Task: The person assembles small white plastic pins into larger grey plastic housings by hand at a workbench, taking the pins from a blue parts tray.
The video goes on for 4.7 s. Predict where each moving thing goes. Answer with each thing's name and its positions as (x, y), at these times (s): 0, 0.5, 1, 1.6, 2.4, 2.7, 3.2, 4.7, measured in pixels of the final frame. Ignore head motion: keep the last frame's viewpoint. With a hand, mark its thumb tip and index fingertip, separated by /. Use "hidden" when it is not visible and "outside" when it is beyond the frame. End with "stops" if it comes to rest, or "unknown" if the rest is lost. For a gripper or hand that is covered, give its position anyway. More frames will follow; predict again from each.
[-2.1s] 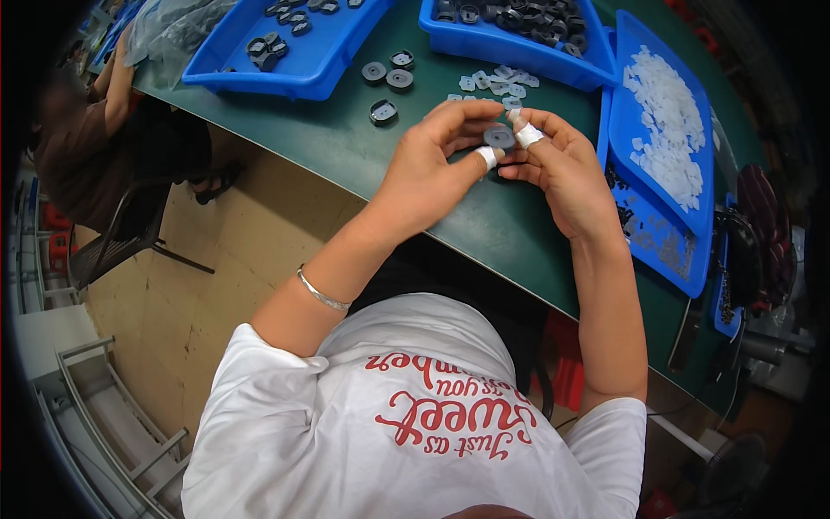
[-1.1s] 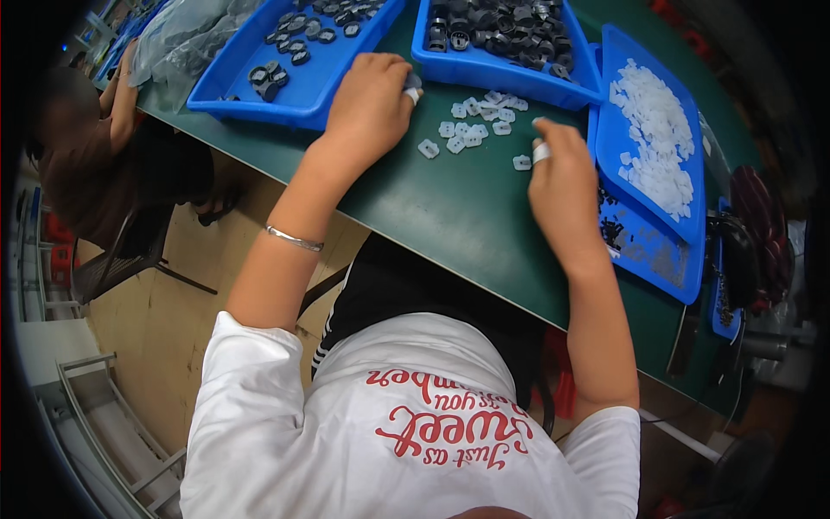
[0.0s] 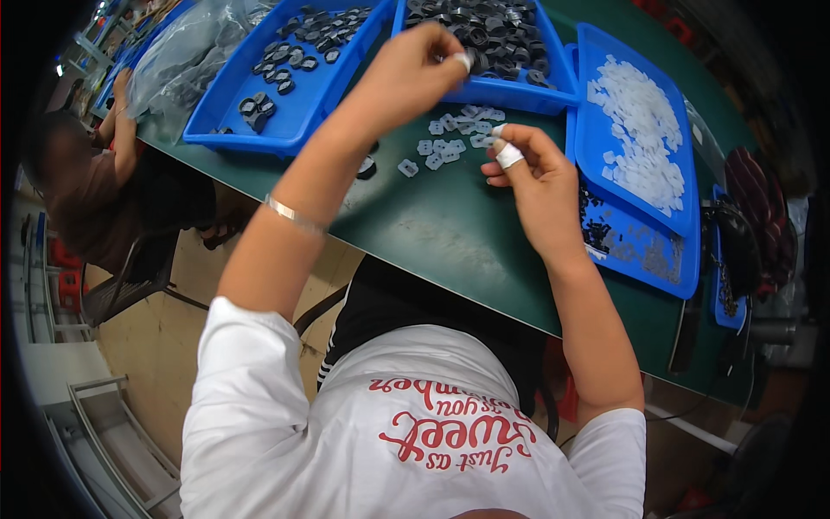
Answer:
round grey plastic housing: (472, 60) (456, 176) (464, 173) (471, 164) (467, 172) (466, 175) (464, 170) (472, 176)
round grey plastic housing: hidden hidden (441, 167) (440, 172) (437, 170) (434, 171) (436, 172) (444, 194)
small white plastic insert: (494, 140) (486, 152) (482, 155) (476, 162) (470, 173) hidden hidden hidden
left hand: (463, 69)/(458, 64) (474, 185)/(474, 160) (459, 170)/(459, 154) (470, 178)/(472, 148) (463, 172)/(468, 157) (464, 172)/(469, 160) (467, 173)/(468, 157) (476, 194)/(472, 163)
right hand: (500, 150)/(495, 137) (497, 152)/(491, 138) (486, 159)/(486, 144) (488, 166)/(486, 153) (482, 174)/(479, 162) (483, 178)/(477, 167) (485, 165)/(477, 163) (486, 170)/(481, 154)

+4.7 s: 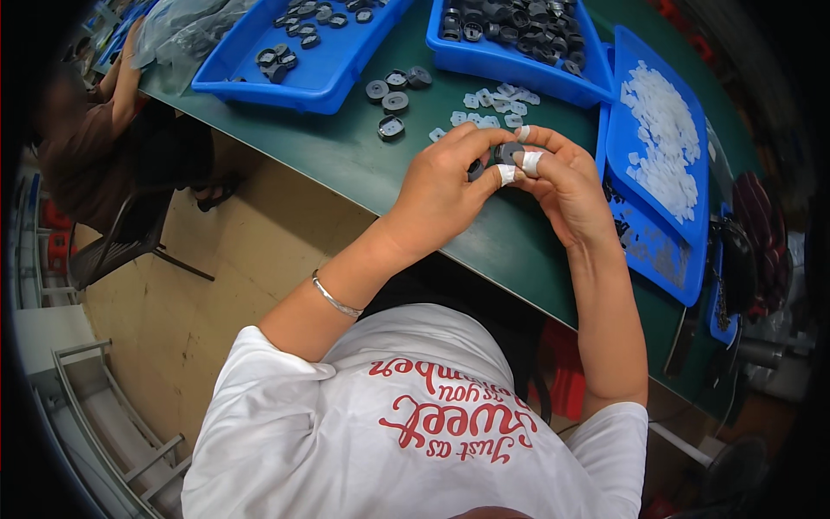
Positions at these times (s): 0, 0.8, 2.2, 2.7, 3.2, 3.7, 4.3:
round grey plastic housing: (510, 154) (409, 93) stops
round grey plastic housing: (476, 169) (441, 139) (490, 154) (497, 148) (497, 149) (496, 153) (488, 149)
left hand: (509, 174)/(509, 142) (471, 147)/(471, 117) (499, 177)/(501, 141) (504, 167)/(501, 131) (504, 163)/(503, 129) (490, 151)/(504, 137) (487, 156)/(497, 136)
right hand: (523, 151)/(516, 134) (503, 152)/(495, 129) (511, 157)/(508, 158) (516, 148)/(514, 149) (515, 151)/(515, 152) (511, 160)/(507, 146) (506, 159)/(501, 149)

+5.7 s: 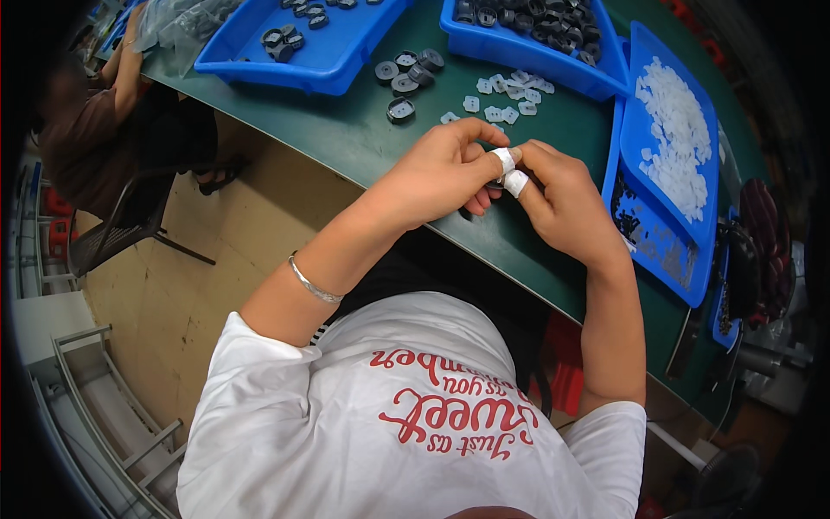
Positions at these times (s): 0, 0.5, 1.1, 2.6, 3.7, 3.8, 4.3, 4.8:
round grey plastic housing: (497, 182) (491, 184) (496, 161) hidden (365, 113) stops
round grey plastic housing: hidden hidden hidden hidden outside outside (483, 139) (492, 143)
small white plastic insert: hidden hidden hidden hidden (520, 134) (530, 125) (527, 119) (507, 134)
left hand: (513, 156)/(504, 148) (510, 155)/(510, 160) (494, 176)/(512, 124) (524, 30)/(525, 19) outside (542, 16)/outside (498, 154)/(494, 119) (501, 163)/(499, 126)
right hand: (511, 178)/(506, 163) (505, 184)/(505, 174) (513, 156)/(503, 132) (529, 135)/(538, 99) (533, 145)/(530, 126) (536, 135)/(540, 123) (539, 127)/(537, 106) (520, 144)/(519, 127)

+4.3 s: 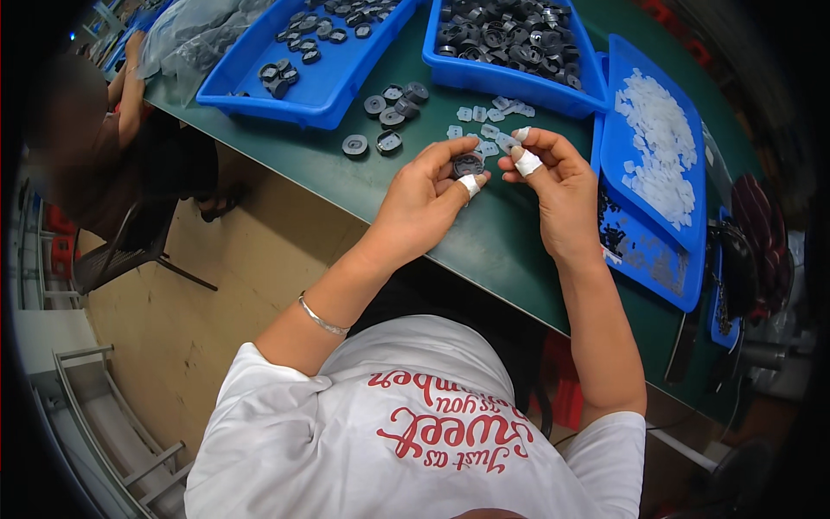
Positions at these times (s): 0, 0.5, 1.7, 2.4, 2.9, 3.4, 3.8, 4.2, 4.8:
round grey plastic housing: (467, 166) (473, 170) (491, 161) (483, 168) (482, 176) (480, 177) (474, 179) (477, 179) (481, 182)
small white plastic insert: (507, 144) (488, 160) (492, 161) hidden hidden hidden hidden hidden hidden
left hand: (480, 179)/(477, 146) (483, 187)/(481, 153) (491, 181)/(489, 145) (481, 175)/(484, 153) (480, 170)/(479, 159) (480, 175)/(484, 158) stops
right hand: (518, 151)/(515, 130) (500, 168)/(499, 152) (508, 167)/(509, 155) (498, 171)/(500, 162) (498, 178)/(493, 167) (500, 181)/(495, 173) (500, 184)/(494, 175) (498, 179)/(490, 171) (494, 188)/(494, 173)

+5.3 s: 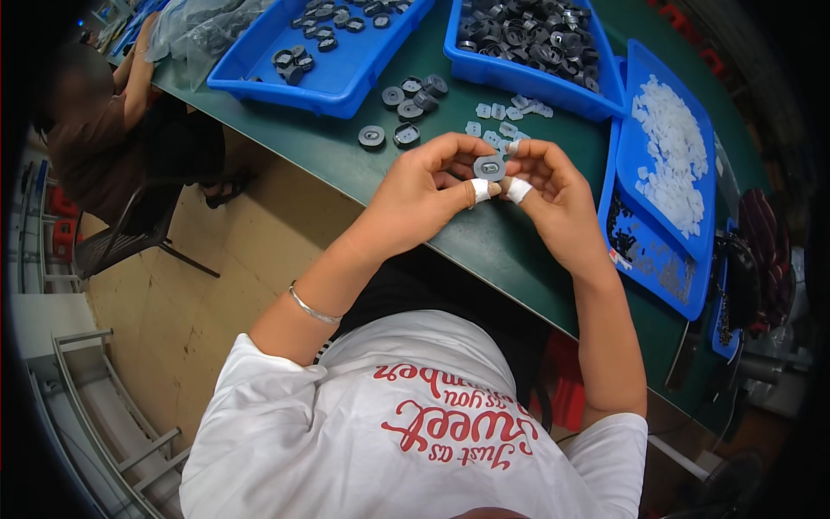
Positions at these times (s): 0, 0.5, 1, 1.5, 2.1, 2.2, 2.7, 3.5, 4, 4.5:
round grey plastic housing: (489, 167) (490, 186) hidden hidden hidden hidden (425, 72) stops
round grey plastic housing: hidden hidden hidden hidden (503, 10) (511, 44) (492, 160) (508, 158) (505, 164) (504, 166)
small white plastic insert: hidden hidden hidden hidden (498, 162) (514, 167) (522, 145) (510, 159) hidden hidden
left hand: (489, 186)/(493, 161) (484, 198)/(497, 169) (415, 59)/(417, 48) (465, 21)/(473, 12) (509, 25)/(503, 9) (522, 54)/(512, 37) (507, 179)/(506, 141) (509, 178)/(511, 143) (501, 164)/(508, 149) (501, 165)/(508, 150)
right hand: (510, 180)/(512, 154) (507, 178)/(504, 159) (507, 165)/(509, 143) (516, 163)/(519, 140) (520, 178)/(513, 156) (525, 180)/(520, 159) (534, 156)/(532, 145) (523, 165)/(524, 162) (520, 169)/(516, 162) (519, 165)/(513, 161)

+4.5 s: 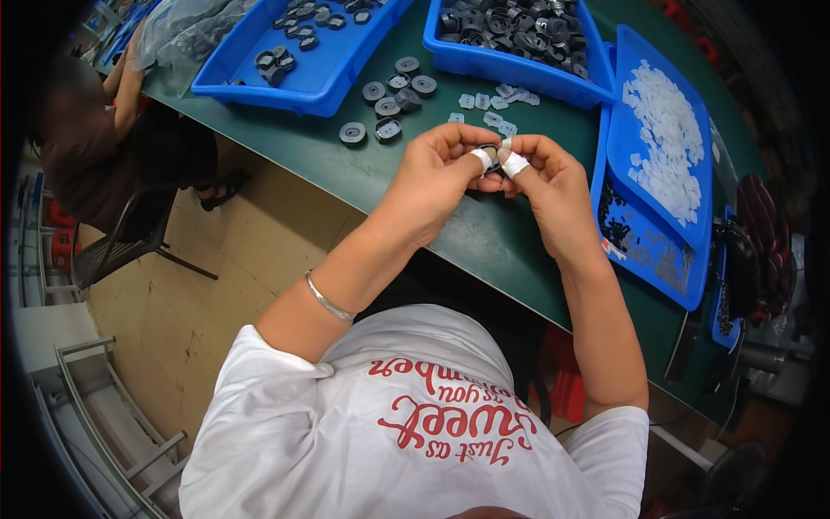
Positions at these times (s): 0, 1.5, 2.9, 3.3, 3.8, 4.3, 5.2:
round grey plastic housing: (490, 158) (471, 163) (387, 156) (378, 156) stops
round grey plastic housing: hidden hidden hidden hidden hidden (478, 117) (491, 141)
small white plastic insert: hidden hidden (483, 150) (484, 157) (496, 138) (517, 129) (502, 144)
left hand: (486, 157)/(494, 142) (485, 183)/(486, 159) (391, 175)/(393, 139) (473, 49)/(480, 33) (484, 34)/(485, 26) (477, 109)/(486, 97) (487, 157)/(493, 125)
right hand: (505, 157)/(500, 152) (494, 174)/(494, 151) (502, 159)/(501, 140) (493, 166)/(499, 153) (504, 153)/(499, 132) (527, 133)/(521, 122) (516, 149)/(516, 137)

